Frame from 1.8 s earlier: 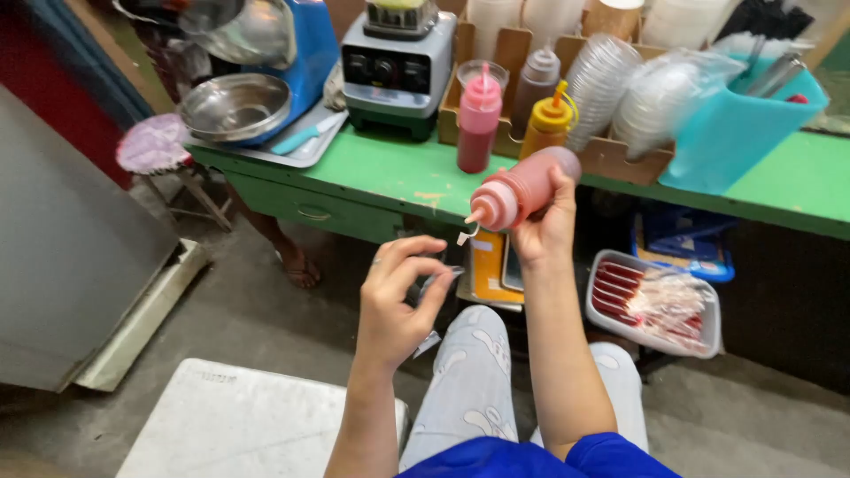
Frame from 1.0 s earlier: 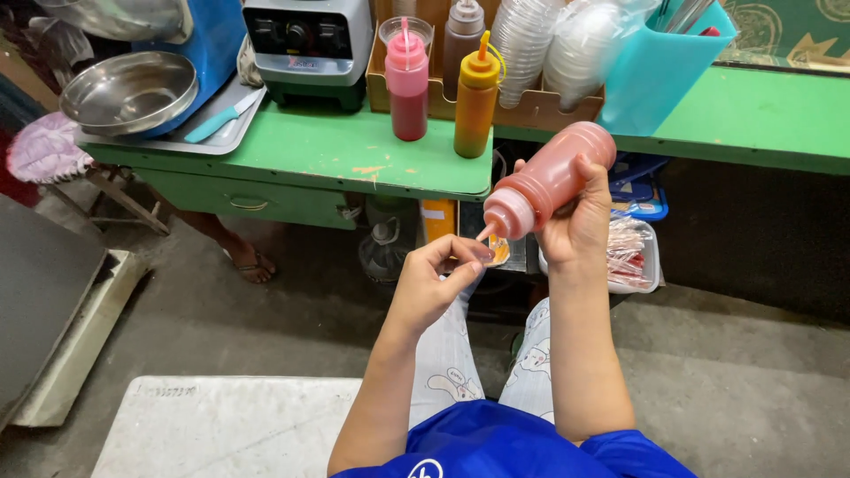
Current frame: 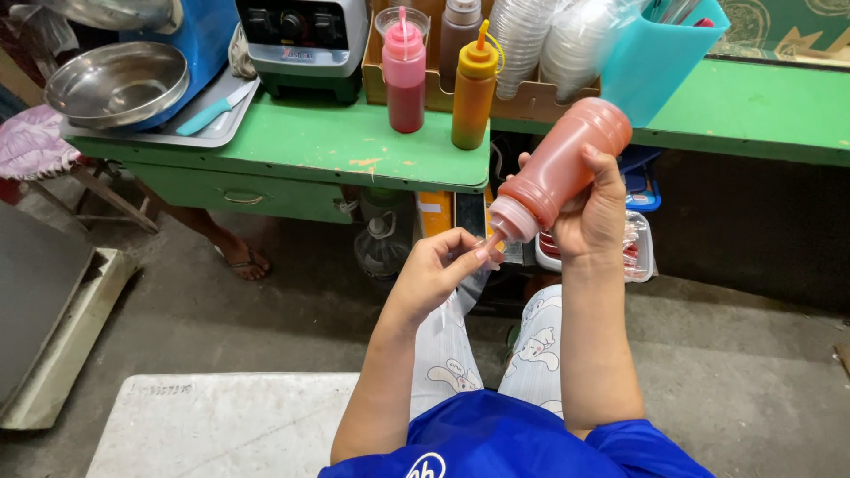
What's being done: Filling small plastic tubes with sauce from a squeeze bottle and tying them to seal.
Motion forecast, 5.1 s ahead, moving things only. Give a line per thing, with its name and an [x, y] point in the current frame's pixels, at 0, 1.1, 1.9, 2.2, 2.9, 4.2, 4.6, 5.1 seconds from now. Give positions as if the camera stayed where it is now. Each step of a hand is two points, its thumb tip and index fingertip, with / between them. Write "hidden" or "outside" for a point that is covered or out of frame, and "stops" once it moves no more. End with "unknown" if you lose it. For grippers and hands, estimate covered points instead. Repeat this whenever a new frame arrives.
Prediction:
red sauce squeeze bottle: [563, 165] [552, 243] [695, 31] [686, 27] [678, 39] [695, 50] [704, 54] [709, 60]
small clear plastic tube: [478, 271] [511, 327] [583, 210] [572, 214] [577, 202] [589, 201] stops
left hand: [492, 251]/[493, 258] [525, 302]/[536, 306] [603, 165]/[623, 174] [600, 162]/[618, 167] [606, 154]/[627, 164] [621, 150]/[641, 165] [626, 157]/[646, 160] [623, 157]/[633, 181]
right hand: [581, 140]/[563, 133] [538, 277]/[521, 226] [719, 1]/outside outside outside outside outside [784, 1]/outside

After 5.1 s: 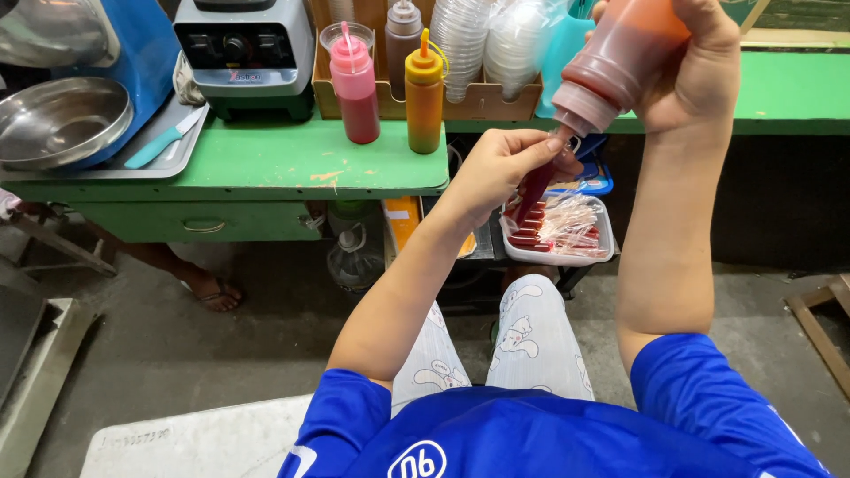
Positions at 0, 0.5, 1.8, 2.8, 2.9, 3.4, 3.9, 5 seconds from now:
red sauce squeeze bottle: [624, 46] [600, 57] [491, 134] [397, 117] stops
small clear plastic tube: [535, 190] [548, 182] [402, 191] [423, 196] [442, 199] [496, 182] [501, 204] [498, 188]
left hand: [562, 142]/[576, 163] [567, 135]/[581, 145] [414, 134]/[431, 127] [426, 153]/[432, 134] [447, 155]/[453, 141] [508, 137]/[505, 141] [514, 120]/[518, 131] [516, 106]/[512, 120]
right hand: outside outside/[607, 7] [501, 123]/[479, 123] [432, 155]/[431, 149] [449, 153]/[450, 153] [518, 146]/[500, 133] [501, 165]/[491, 197] [505, 206]/[476, 191]

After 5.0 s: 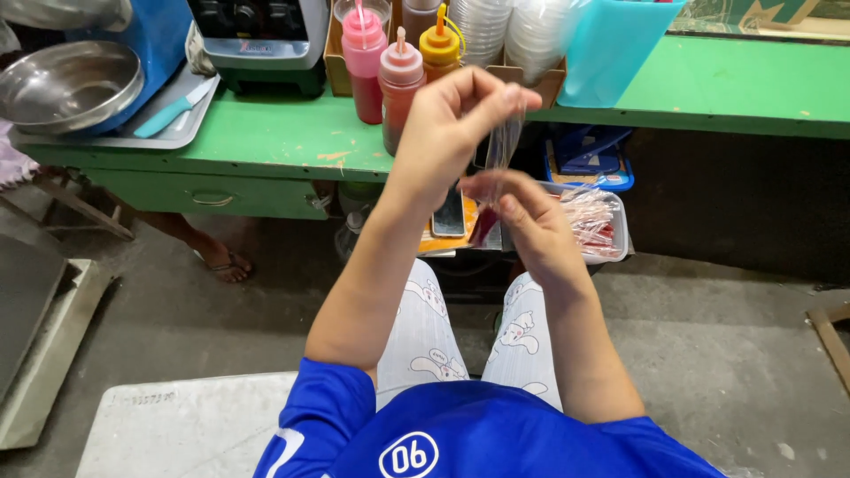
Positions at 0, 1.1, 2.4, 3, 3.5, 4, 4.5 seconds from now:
red sauce squeeze bottle: [401, 96] [401, 96] [516, 100] [543, 68] [569, 46] [598, 22] [600, 17]
small clear plastic tube: [495, 179] [367, 194] [430, 246] [464, 234] [490, 230] [504, 209] [499, 196]
left hand: [518, 93]/[514, 108] [371, 158]/[368, 157] [450, 221]/[453, 217] [484, 194]/[493, 188] [510, 172]/[528, 175] [532, 150]/[551, 159] [529, 139]/[542, 150]
right hand: [502, 199]/[475, 181] [430, 110]/[377, 125] [530, 73]/[507, 74] [555, 47]/[524, 28] [589, 13]/[543, 3] outside outside

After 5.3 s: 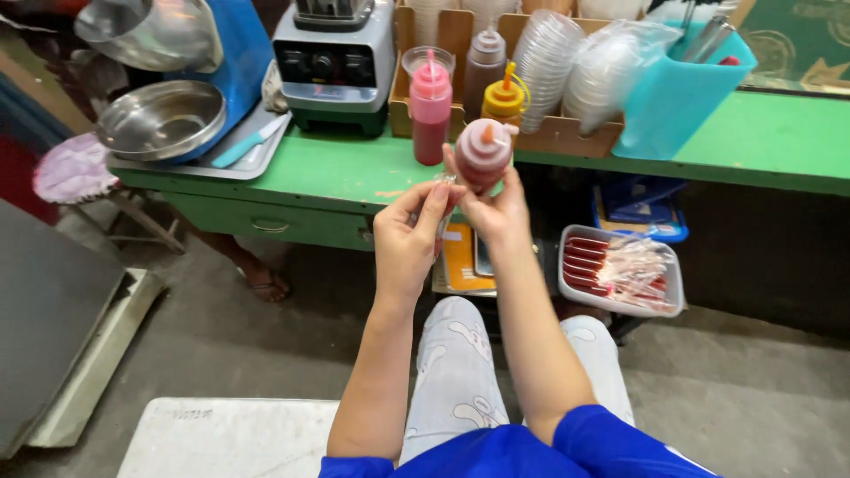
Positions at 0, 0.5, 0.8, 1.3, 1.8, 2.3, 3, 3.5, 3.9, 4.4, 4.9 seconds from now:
red sauce squeeze bottle: [483, 155] [460, 141] stops
small clear plastic tube: [440, 232] [434, 234] [497, 233] [576, 270] [564, 257] [578, 238] [570, 241] [555, 231] [540, 218] [539, 229] [545, 227]
left hand: [448, 188]/[460, 186] [429, 186]/[447, 192] [498, 198]/[510, 204] [596, 221]/[593, 218] [610, 182]/[607, 192] [611, 162]/[603, 171] [625, 157]/[616, 164] [596, 156]/[589, 161] [587, 142]/[571, 148] [595, 153]/[581, 154] [583, 152]/[570, 157]
right hand: [489, 154]/[468, 154] [481, 135]/[428, 153] [510, 214]/[508, 197] [595, 230]/[591, 226] [563, 232]/[548, 256] [579, 247]/[543, 246] [559, 233]/[547, 233] [537, 248]/[522, 256] [525, 229]/[519, 220] [534, 198]/[523, 205] [519, 242]/[510, 265]

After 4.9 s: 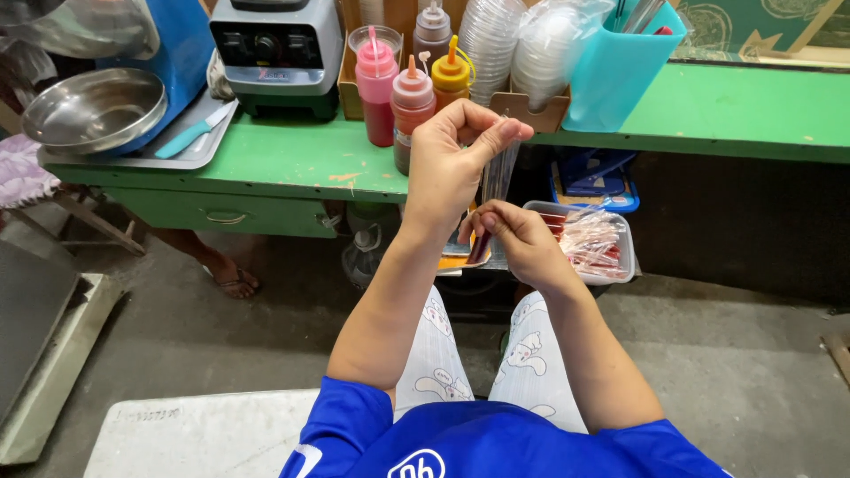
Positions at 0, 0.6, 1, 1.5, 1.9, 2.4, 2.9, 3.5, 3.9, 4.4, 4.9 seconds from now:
small clear plastic tube: [491, 195] [548, 227] [542, 237] [551, 262] [547, 275] [544, 278] [551, 265] [552, 280] [542, 262] [510, 288] [531, 265]
left hand: [520, 116]/[510, 122] [516, 229]/[533, 255] [526, 256]/[525, 236] [534, 284]/[537, 275] [523, 274]/[540, 290] [512, 262]/[542, 287] [529, 284]/[537, 270] [565, 275]/[564, 228] [507, 257]/[506, 258] [435, 278]/[457, 281] [519, 303]/[530, 307]
right hand: [470, 212]/[463, 237] [586, 195]/[571, 214] [572, 218]/[563, 227] [569, 248]/[559, 251] [578, 256]/[566, 268] [578, 259]/[570, 273] [569, 254]/[571, 254] [542, 259]/[536, 267] [544, 265]/[543, 265] [530, 292]/[528, 297] [521, 239]/[523, 238]

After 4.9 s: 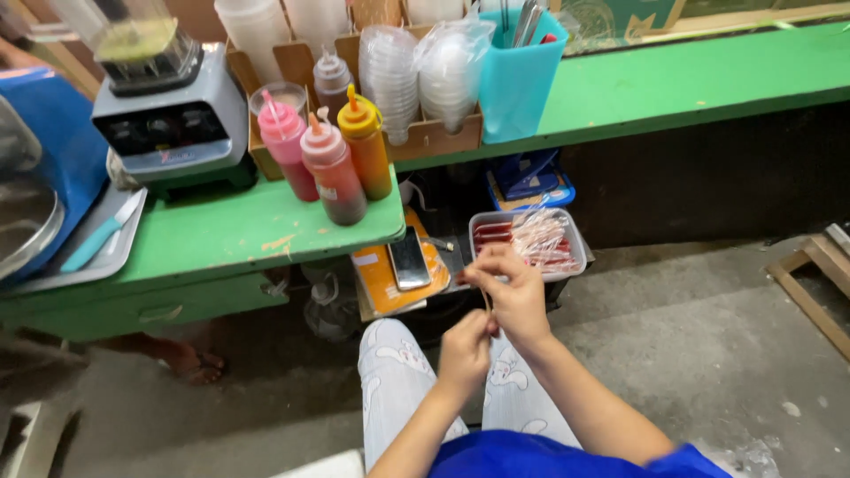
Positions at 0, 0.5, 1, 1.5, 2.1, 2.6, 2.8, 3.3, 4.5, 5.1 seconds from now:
small clear plastic tube: [483, 295] [463, 287] [469, 328] [468, 298] [470, 298] [473, 307] [482, 321] [485, 320] [506, 293] [490, 296]
left hand: [483, 334]/[493, 337] [460, 277]/[472, 286] [479, 310]/[476, 313] [456, 287]/[459, 294] [469, 290]/[462, 281] [466, 298]/[462, 296] [469, 298]/[465, 298] [475, 295]/[469, 297] [498, 294]/[494, 288] [487, 293]/[486, 296]
right hand: [467, 273]/[468, 272] [464, 299]/[462, 297] [479, 324]/[481, 325] [472, 282]/[468, 292] [470, 288]/[470, 293] [472, 298]/[475, 301] [473, 295]/[475, 298] [481, 294]/[481, 290] [504, 283]/[506, 279] [492, 277]/[488, 283]

